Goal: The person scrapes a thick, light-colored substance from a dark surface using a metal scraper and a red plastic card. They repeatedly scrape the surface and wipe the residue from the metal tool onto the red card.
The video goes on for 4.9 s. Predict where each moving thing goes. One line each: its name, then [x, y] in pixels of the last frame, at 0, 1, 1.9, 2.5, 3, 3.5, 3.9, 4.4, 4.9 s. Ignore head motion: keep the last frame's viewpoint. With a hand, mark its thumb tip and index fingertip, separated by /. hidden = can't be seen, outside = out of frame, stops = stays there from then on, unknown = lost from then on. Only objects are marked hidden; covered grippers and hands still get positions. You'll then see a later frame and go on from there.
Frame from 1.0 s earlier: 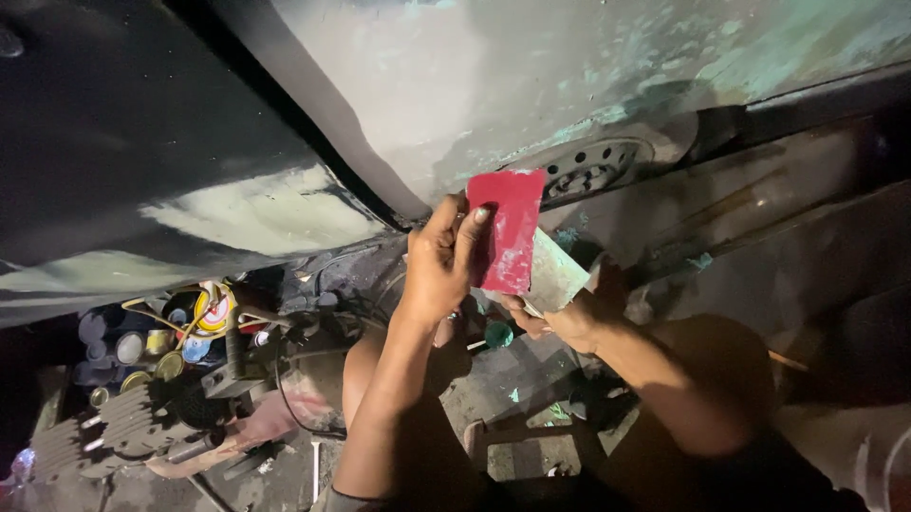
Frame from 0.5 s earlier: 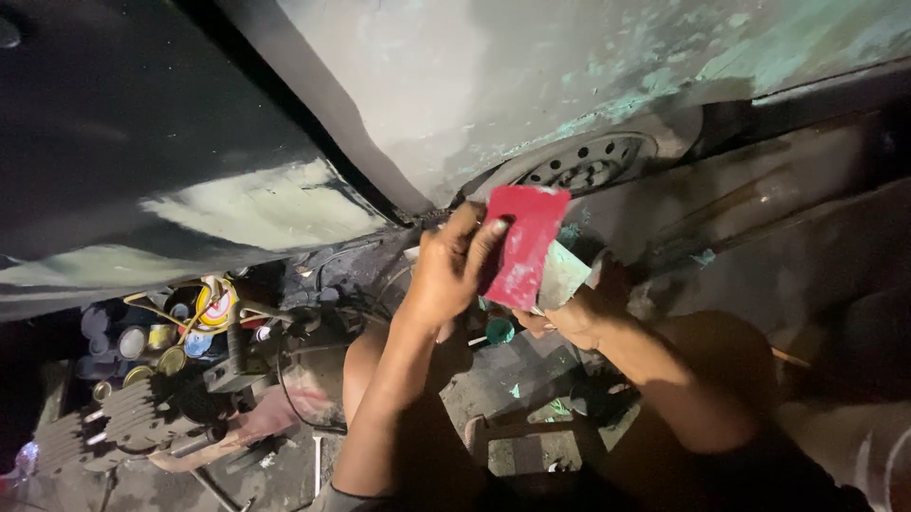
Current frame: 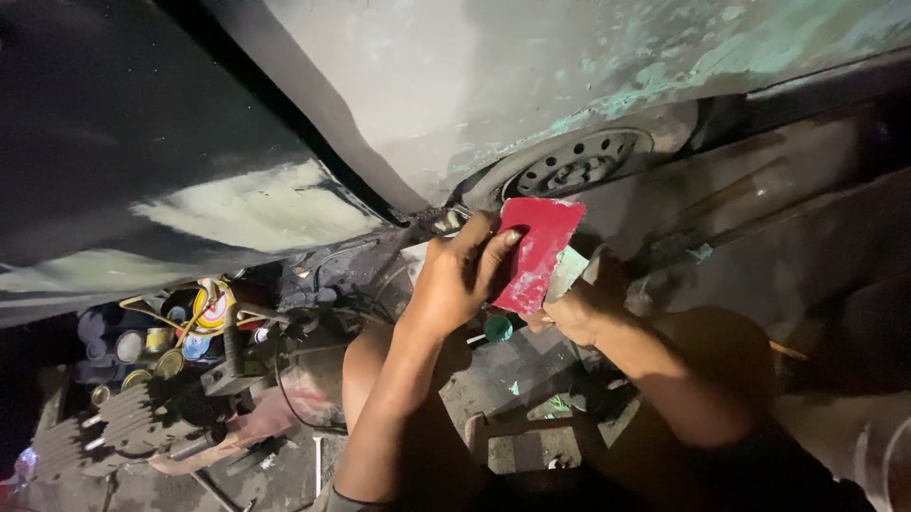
red plastic card: [535, 253] [475, 227] [472, 215] [467, 217] [463, 214] [439, 219] [414, 212] [444, 226] [473, 265]
metal scraper: [568, 272] [513, 192] [511, 212] [533, 220] [605, 186] [591, 246] [582, 271] [548, 239] hidden
left hand: [509, 238]/[500, 243] [451, 208]/[458, 222] [434, 201]/[452, 217] [457, 210]/[454, 219] [445, 198]/[450, 204] [440, 214]/[421, 223] [413, 235]/[400, 223] [430, 245]/[427, 225] [449, 272]/[454, 259]
right hand: [550, 228]/[553, 218] [556, 212]/[536, 195] [526, 251]/[527, 244] [558, 224]/[565, 217] [612, 188]/[616, 193] [591, 226]/[594, 208] [579, 274]/[582, 271] [569, 249]/[574, 249] [512, 262]/[511, 237]

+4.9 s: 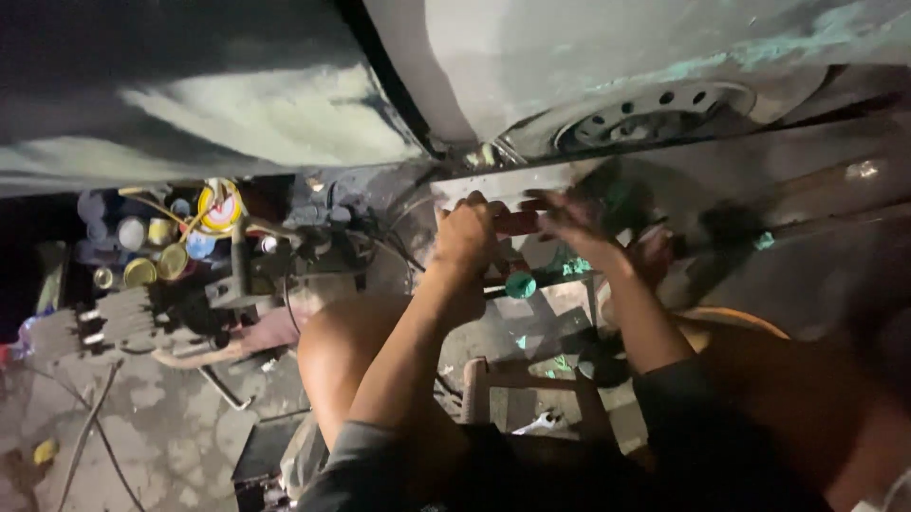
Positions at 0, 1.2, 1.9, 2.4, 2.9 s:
red plastic card: [515, 223] [593, 276] [600, 213] [680, 238] [623, 240]
small red can of green putty: [520, 280] [516, 282] [502, 224] [388, 253] [498, 135]
left hand: [490, 229]/[497, 214] [480, 260]/[466, 237] [479, 222]/[513, 219] [406, 321]/[354, 149] [481, 165]/[479, 95]
right hand: [559, 227]/[562, 197] [637, 234]/[649, 227] [603, 218]/[607, 206] [695, 260]/[698, 234] [643, 255]/[653, 224]

